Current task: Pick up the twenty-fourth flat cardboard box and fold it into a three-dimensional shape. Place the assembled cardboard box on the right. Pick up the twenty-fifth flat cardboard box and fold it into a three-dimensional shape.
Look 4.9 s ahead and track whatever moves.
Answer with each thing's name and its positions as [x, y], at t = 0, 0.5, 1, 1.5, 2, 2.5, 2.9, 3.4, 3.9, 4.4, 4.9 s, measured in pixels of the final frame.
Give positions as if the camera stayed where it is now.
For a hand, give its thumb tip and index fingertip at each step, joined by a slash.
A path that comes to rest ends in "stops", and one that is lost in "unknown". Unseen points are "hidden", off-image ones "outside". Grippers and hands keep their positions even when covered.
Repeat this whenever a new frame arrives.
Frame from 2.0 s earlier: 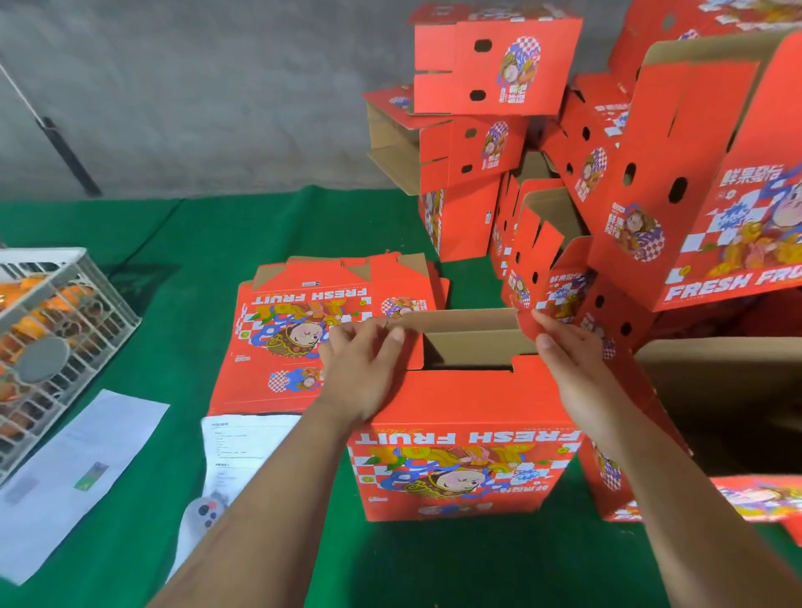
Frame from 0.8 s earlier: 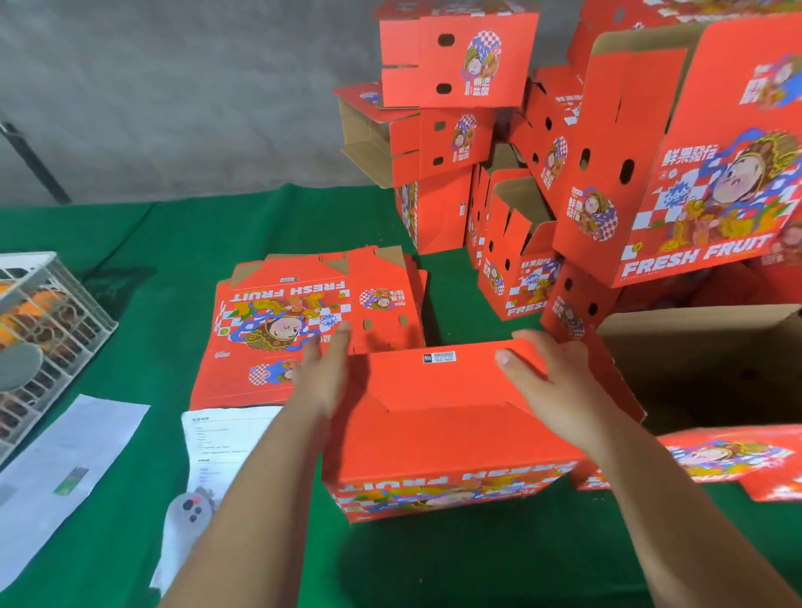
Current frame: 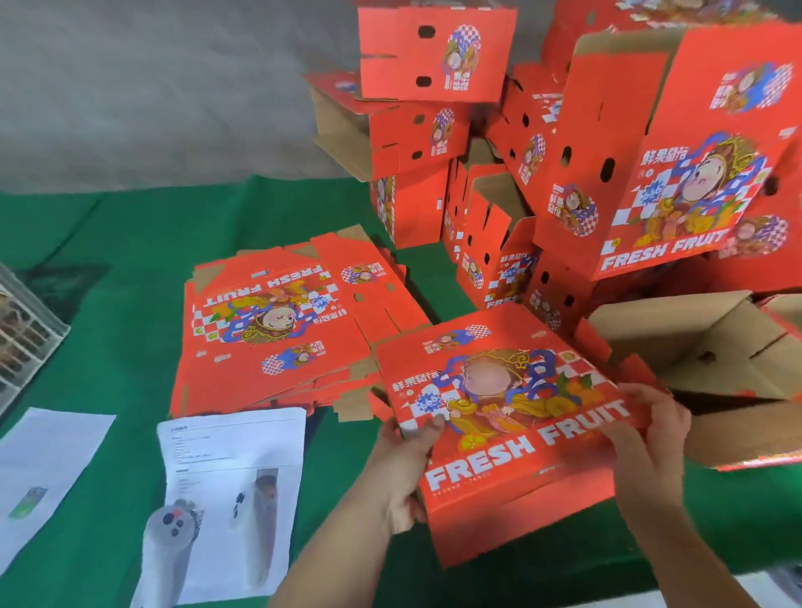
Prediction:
red Fresh Fruit cardboard box: [504, 424] [508, 448] [490, 436] [582, 437] [545, 405] [546, 371] [558, 327] [548, 279] [534, 238] [539, 270] [539, 270]
open red Fresh Fruit cardboard box: [702, 376] [702, 376] [702, 376] [702, 376] [702, 376] [722, 369] [681, 355] [653, 319] [635, 304] [627, 316] [627, 316]
left hand: [449, 418]/[433, 419] [445, 453]/[434, 446] [427, 395]/[425, 399] [475, 394]/[456, 373] [434, 470]/[410, 446] [451, 467]/[443, 432] [501, 442]/[494, 451] [517, 407]/[516, 403] [526, 345]/[515, 319] [432, 345]/[440, 336] [339, 370]/[343, 335]
right hand: [606, 426]/[613, 391] [644, 437]/[651, 413] [608, 396]/[601, 376] [606, 361]/[595, 348] [533, 464]/[540, 389] [625, 440]/[601, 457] [655, 426]/[607, 427] [651, 361]/[603, 365] [581, 357]/[560, 361] [477, 343]/[471, 344] [409, 324]/[424, 322]

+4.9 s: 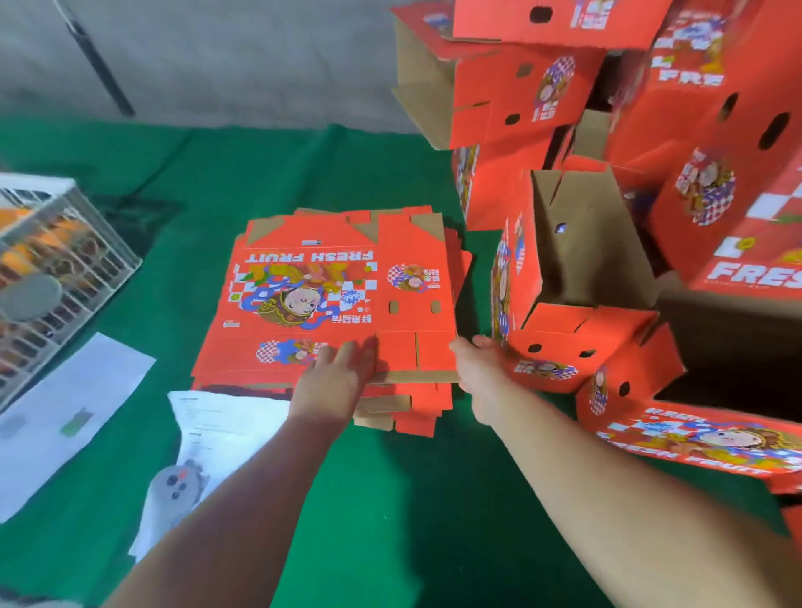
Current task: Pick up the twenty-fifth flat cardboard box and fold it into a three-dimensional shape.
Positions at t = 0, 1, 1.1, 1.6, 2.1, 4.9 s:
red Fresh Fruit cardboard box: [336, 301] [413, 301] [417, 302] [433, 398] [455, 405] [388, 419]
left hand: [360, 374]/[373, 335] [259, 349]/[294, 354] [259, 359]/[305, 352] [292, 432]/[344, 426] [360, 459]/[355, 431] [330, 456]/[326, 470]
right hand: [451, 339]/[472, 336] [553, 416]/[539, 373] [571, 426]/[583, 346] [553, 445]/[545, 442] [587, 442]/[556, 437] [495, 325]/[492, 338]

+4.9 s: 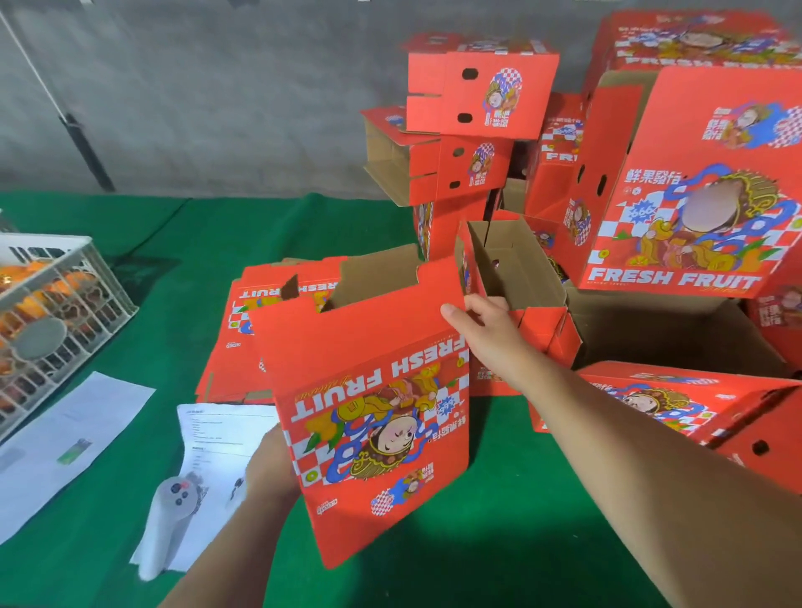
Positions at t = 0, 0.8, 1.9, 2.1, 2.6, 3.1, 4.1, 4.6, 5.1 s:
red Fresh Fruit cardboard box: [373, 404] [420, 405] [413, 416] [424, 418] [423, 422] [427, 437] [443, 431] [424, 379] [443, 330]
left hand: [327, 437]/[324, 449] [337, 387]/[317, 356] [319, 395]/[299, 337] [358, 397]/[369, 366] [367, 344]/[350, 307] [337, 313]/[367, 354] [327, 356]/[342, 367] [279, 308]/[294, 297] [301, 273]/[313, 245]
right hand: [445, 306]/[446, 323] [506, 397]/[531, 417] [517, 419]/[498, 364] [506, 422]/[494, 385] [502, 339]/[479, 316] [482, 359]/[468, 349] [498, 359]/[509, 375] [557, 291]/[527, 283] [563, 235]/[558, 216]

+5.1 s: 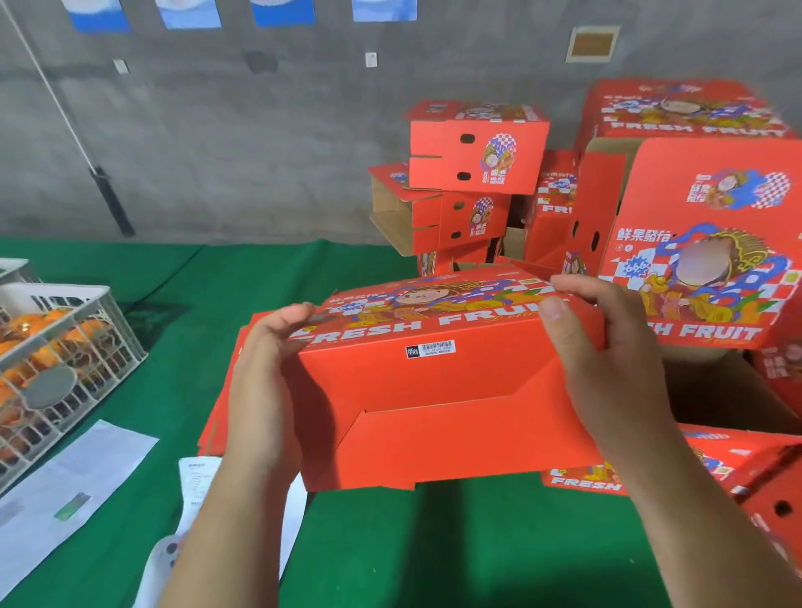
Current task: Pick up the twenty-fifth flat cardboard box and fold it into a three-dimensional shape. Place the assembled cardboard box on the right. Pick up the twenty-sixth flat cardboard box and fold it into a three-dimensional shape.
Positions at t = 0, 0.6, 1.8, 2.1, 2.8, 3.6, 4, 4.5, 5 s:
red Fresh Fruit cardboard box: [445, 382] [435, 375] [488, 253] stops
red Fresh Fruit cardboard box: [238, 382] [238, 382] [238, 382] [238, 382] [317, 348] [292, 378] [317, 419] [417, 449] [453, 469]
left hand: [305, 338]/[317, 311] [295, 291]/[313, 285] [423, 307]/[430, 302] [380, 374]/[388, 366] [246, 400]/[219, 409] [219, 446]/[225, 430] [269, 525]/[252, 510] [352, 545]/[337, 494] [339, 482]/[331, 447]
right hand: [553, 306]/[548, 285] [546, 285]/[532, 283] [444, 331]/[440, 307] [407, 373]/[397, 354] [396, 389]/[402, 375] [381, 352]/[377, 371] [451, 490]/[422, 416] [512, 523]/[515, 449] [518, 521]/[552, 455]

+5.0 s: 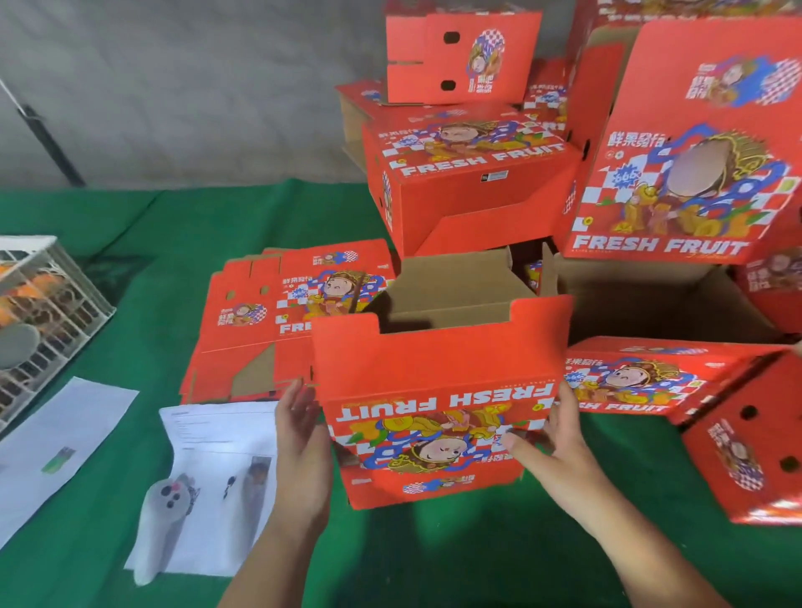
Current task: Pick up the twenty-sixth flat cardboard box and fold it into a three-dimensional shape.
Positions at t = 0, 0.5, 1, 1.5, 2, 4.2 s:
red Fresh Fruit cardboard box: [439, 389] [432, 385] [430, 382] [425, 390] [440, 401] [449, 407]
left hand: [326, 417]/[315, 384] [356, 385]/[337, 366] [314, 374]/[332, 395] [321, 370]/[262, 315] [341, 384]/[352, 356] [338, 374]/[365, 374]
right hand: [503, 440]/[537, 377] [512, 406]/[541, 336] [529, 372]/[533, 379] [518, 380]/[570, 311] [539, 402]/[527, 344] [562, 427]/[535, 385]

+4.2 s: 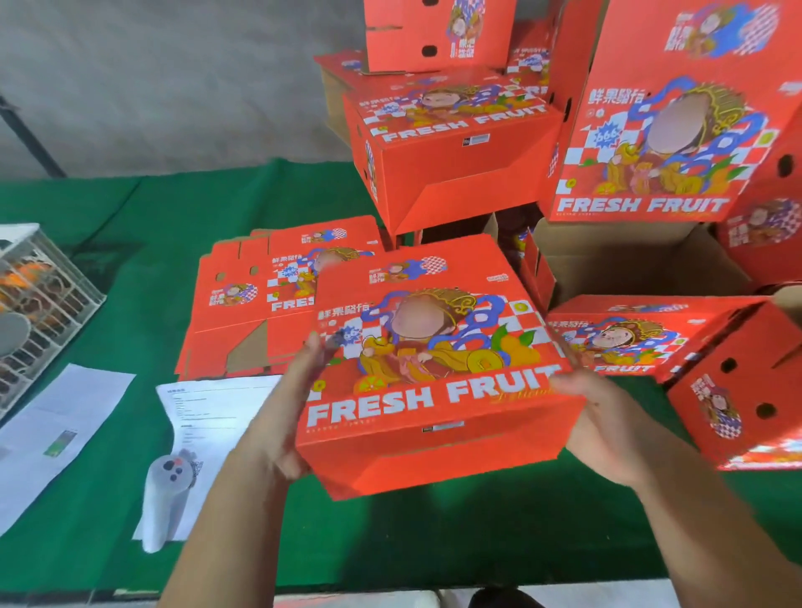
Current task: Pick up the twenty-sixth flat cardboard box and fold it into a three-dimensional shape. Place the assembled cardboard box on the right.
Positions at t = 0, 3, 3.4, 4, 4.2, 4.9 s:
red Fresh Fruit cardboard box: [436, 364] [646, 371] [621, 371] [691, 385] outside [684, 396]
open red Fresh Fruit cardboard box: [742, 386] hidden outside outside outside hidden
left hand: [329, 341]/[356, 341] [588, 409]/[586, 387] [578, 406]/[576, 385] [617, 436]/[610, 416] [717, 433]/[708, 380] [547, 370]/[560, 370]

